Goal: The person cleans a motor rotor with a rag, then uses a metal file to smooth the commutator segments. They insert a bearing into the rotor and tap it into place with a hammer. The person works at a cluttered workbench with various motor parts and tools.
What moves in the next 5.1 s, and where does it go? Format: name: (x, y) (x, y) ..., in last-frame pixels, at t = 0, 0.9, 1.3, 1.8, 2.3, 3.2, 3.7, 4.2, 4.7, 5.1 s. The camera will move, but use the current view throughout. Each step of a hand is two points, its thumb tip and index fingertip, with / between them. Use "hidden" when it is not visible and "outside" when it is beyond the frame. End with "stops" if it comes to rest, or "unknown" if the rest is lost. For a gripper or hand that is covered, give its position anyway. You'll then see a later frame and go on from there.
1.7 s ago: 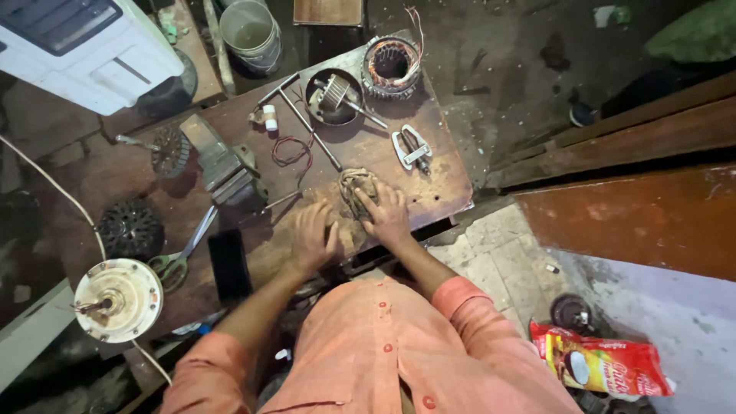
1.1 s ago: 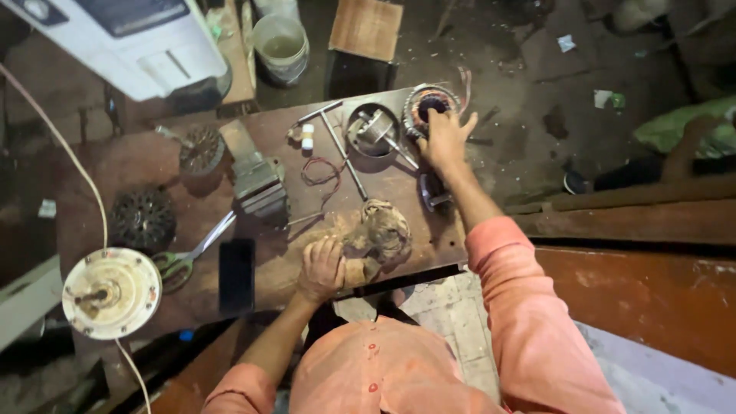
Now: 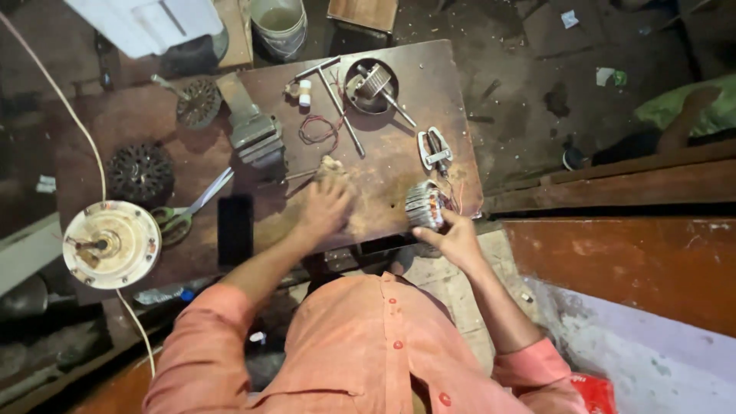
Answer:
stator with copper windings: (425, 206) (397, 150) stops
dirty brown rag: (332, 178) (324, 198) stops
wooden drawer: (389, 244) (391, 240) (417, 248) (413, 270) (395, 266) stops
small steel ball bearing: hidden hidden hidden hidden hidden hidden (419, 236) (422, 232) (390, 222) (385, 230)
small matchbox: hidden hidden hidden (414, 305) (413, 303) (379, 277) (379, 277) (379, 277) hidden hidden
left hand: (342, 209)/(350, 187) (340, 233)/(328, 209) (334, 235)/(324, 215) (324, 239)/(309, 218) (321, 244)/(310, 224) (323, 243)/(310, 223) (323, 239)/(311, 218) (338, 237)/(331, 214) (393, 226)/(397, 224) (385, 203)/(387, 213)
right hand: (416, 230)/(421, 218) (393, 235)/(397, 229) (409, 271)/(416, 270) (431, 284)/(431, 276) (407, 312)/(427, 297) (429, 283)/(430, 284) (432, 229)/(432, 225) (434, 227)/(430, 221) (402, 227)/(401, 222) (393, 230)/(393, 228)

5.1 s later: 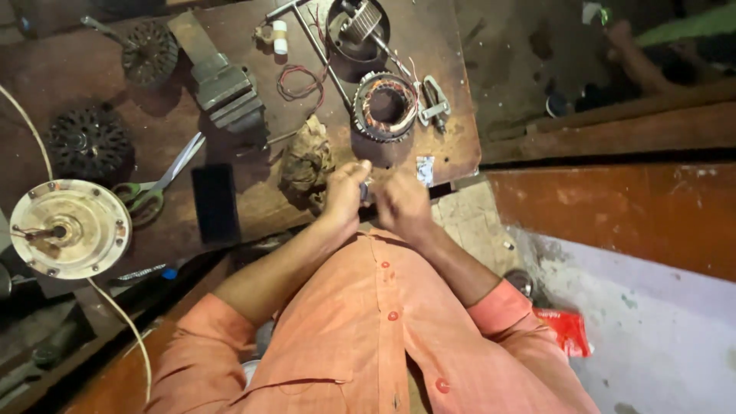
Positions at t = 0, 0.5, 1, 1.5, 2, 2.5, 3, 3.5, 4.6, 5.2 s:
motor rotor with shaft: (362, 22) (362, 22) (362, 22) (362, 22) (344, 3) (324, 6) (352, 164) (344, 212) (468, 241) (481, 281)
small steel ball bearing: (366, 190) (370, 172) (382, 188) (495, 172) (449, 199) (457, 210) (441, 145) (402, 141) (440, 159) (441, 187)
left hand: (364, 160)/(367, 171) (371, 176)/(377, 166) (375, 187)/(377, 178) (399, 159)/(396, 145) outside outside (301, 154)/(328, 154) (325, 201)/(335, 189) (416, 242)/(394, 163) (441, 275)/(419, 170)
right hand: (373, 189)/(374, 187) (382, 191)/(385, 179) (401, 190)/(397, 185) (498, 182)/(499, 171) (463, 198)/(455, 194) (466, 212)/(463, 211) (446, 155)/(445, 148) (414, 150)/(414, 132) (463, 246)/(457, 145) (456, 238)/(464, 171)

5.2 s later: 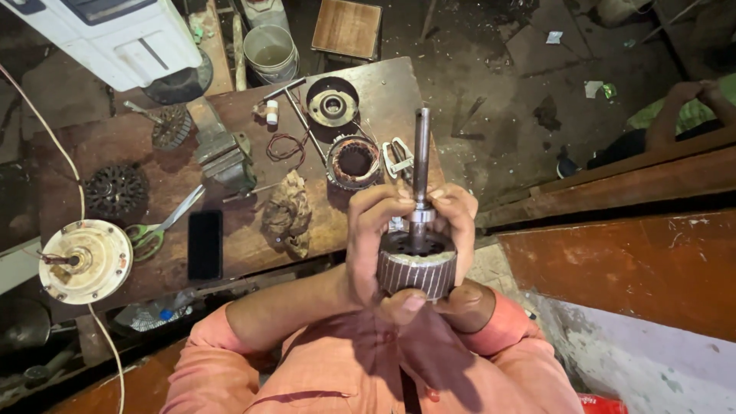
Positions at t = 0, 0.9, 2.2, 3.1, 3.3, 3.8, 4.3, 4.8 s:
motor rotor with shaft: (417, 265) (399, 261) (330, 218) (327, 196) stops
small steel ball bearing: (421, 215) (398, 211) (319, 205) (324, 179) stops
small steel ball bearing: (396, 223) hidden (409, 207) (398, 230) (399, 228) (390, 216) (397, 219) (398, 218)
left hand: (425, 292)/(400, 201) (400, 309)/(388, 197) (353, 219)/(326, 214) (398, 208)/(400, 217) (398, 200)/(401, 208) (391, 199)/(391, 208) (392, 216)/(395, 207) (392, 223)/(389, 206)
right hand: (441, 262)/(445, 203) (439, 296)/(433, 210) (399, 212)/(410, 199) (404, 215)/(405, 213) (409, 214)/(404, 211) (399, 234)/(398, 222) (407, 213)/(408, 205) (408, 218)/(402, 212)

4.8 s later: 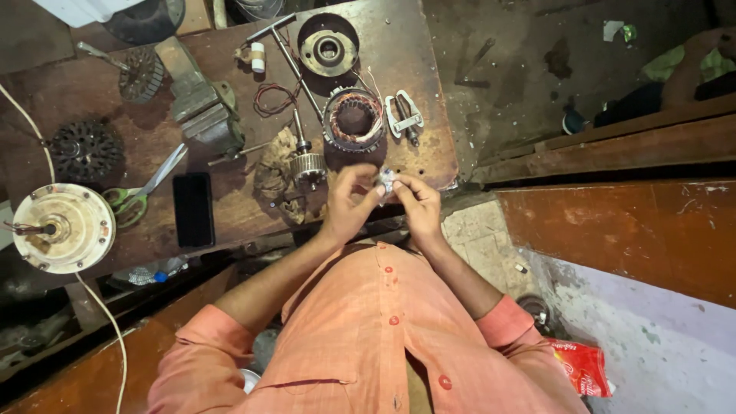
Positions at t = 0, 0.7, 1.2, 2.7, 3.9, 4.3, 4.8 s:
motor rotor with shaft: (308, 167) (308, 167) (308, 167) (304, 152) (358, 196) (352, 195) (347, 198)
small steel ball bearing: (304, 146) (304, 146) (304, 146) hidden (366, 235) (369, 235) (369, 227)
small steel ball bearing: (386, 183) (375, 199) (365, 181) (440, 192) (384, 153) (380, 159) (365, 157)
left hand: (380, 191)/(376, 172) (383, 172)/(381, 184) (367, 151)/(371, 160) (285, 175)/(328, 158) (382, 216)/(385, 178) (386, 215)/(382, 183) (383, 204)/(377, 163)
right hand: (397, 185)/(391, 178) (384, 191)/(385, 186) (378, 217)/(377, 208) (451, 197)/(446, 194) (394, 167)/(390, 141) (393, 166)/(386, 148) (386, 189)/(374, 146)

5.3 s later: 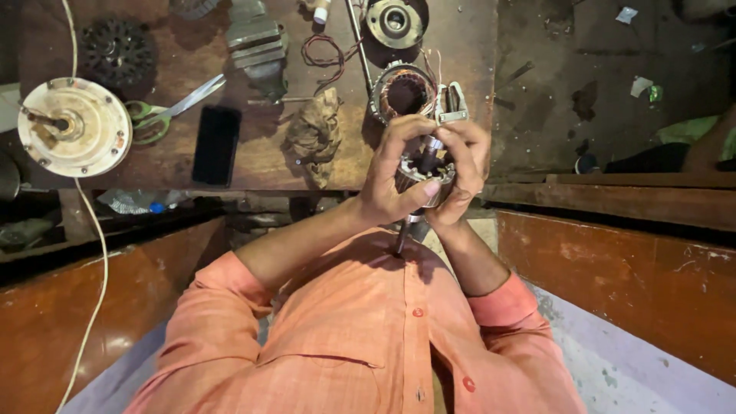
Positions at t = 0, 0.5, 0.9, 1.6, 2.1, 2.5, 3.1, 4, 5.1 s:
motor rotor with shaft: (424, 177) (427, 176) (429, 179) (429, 182) (436, 185) (439, 193) (403, 204) (361, 217) (273, 223)
small steel ball bearing: (435, 140) (441, 140) (443, 143) (441, 142) (452, 155) (455, 181) (423, 214) (382, 216) (411, 163)
left hand: (434, 185)/(428, 126) (438, 184)/(428, 126) (439, 183)/(430, 130) (437, 185)/(427, 134) (449, 198)/(435, 134) (456, 235)/(458, 142) (412, 233)/(407, 156) (374, 239)/(361, 166) (289, 238)/(279, 213)
right hand: (463, 196)/(443, 130) (472, 193)/(454, 130) (475, 188)/(456, 133) (465, 181)/(452, 139) (464, 196)/(464, 149) (501, 240)/(527, 173) (489, 251)/(522, 103) (387, 237)/(383, 211) (402, 163)/(412, 159)

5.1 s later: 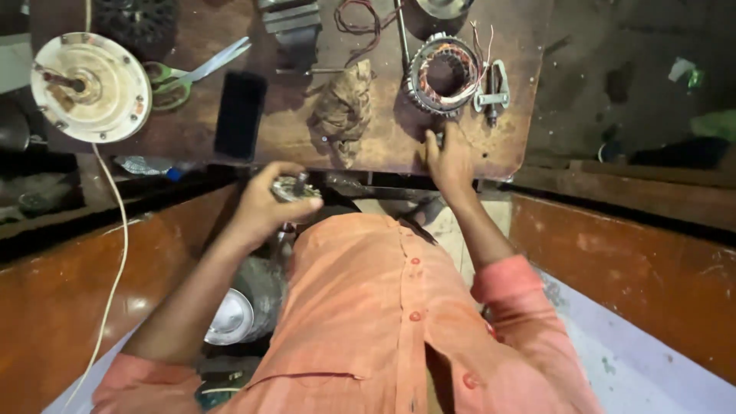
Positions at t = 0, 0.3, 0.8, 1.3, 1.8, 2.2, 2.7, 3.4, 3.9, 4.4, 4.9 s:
motor rotor with shaft: (294, 190) (265, 220) (277, 299) (263, 377) (250, 326) (250, 144) (258, 30) (302, 59) (306, 81) (310, 62) (315, 80)
small steel ball bearing: hidden (264, 249) (290, 321) (270, 338) (251, 355) hidden hidden hidden hidden hidden hidden
small steel ball bearing: (438, 138) (422, 132) stops
long flat metal file: hidden hidden hidden hidden hidden (338, 210) (385, 82) (327, 60) (321, 73) (322, 20) (324, 39)
left hand: (310, 206)/(301, 180) (252, 198)/(281, 201) (251, 293)/(279, 276) (246, 364)/(258, 352) (239, 325)/(244, 315) (269, 169)/(251, 135) (277, 66)/(270, 19) (308, 92)/(293, 45) (311, 105)/(302, 48) (319, 105)/(311, 82) (319, 110)/(309, 74)
right hand: (431, 137)/(442, 133) (424, 142)/(442, 124) (323, 197)/(320, 194) (305, 134)/(303, 138) (324, 155)/(322, 167) (372, 252)/(376, 240) (382, 170)/(390, 140) (347, 152)/(351, 117) (344, 133)/(344, 89) (350, 128)/(354, 89) (348, 133)/(352, 96)

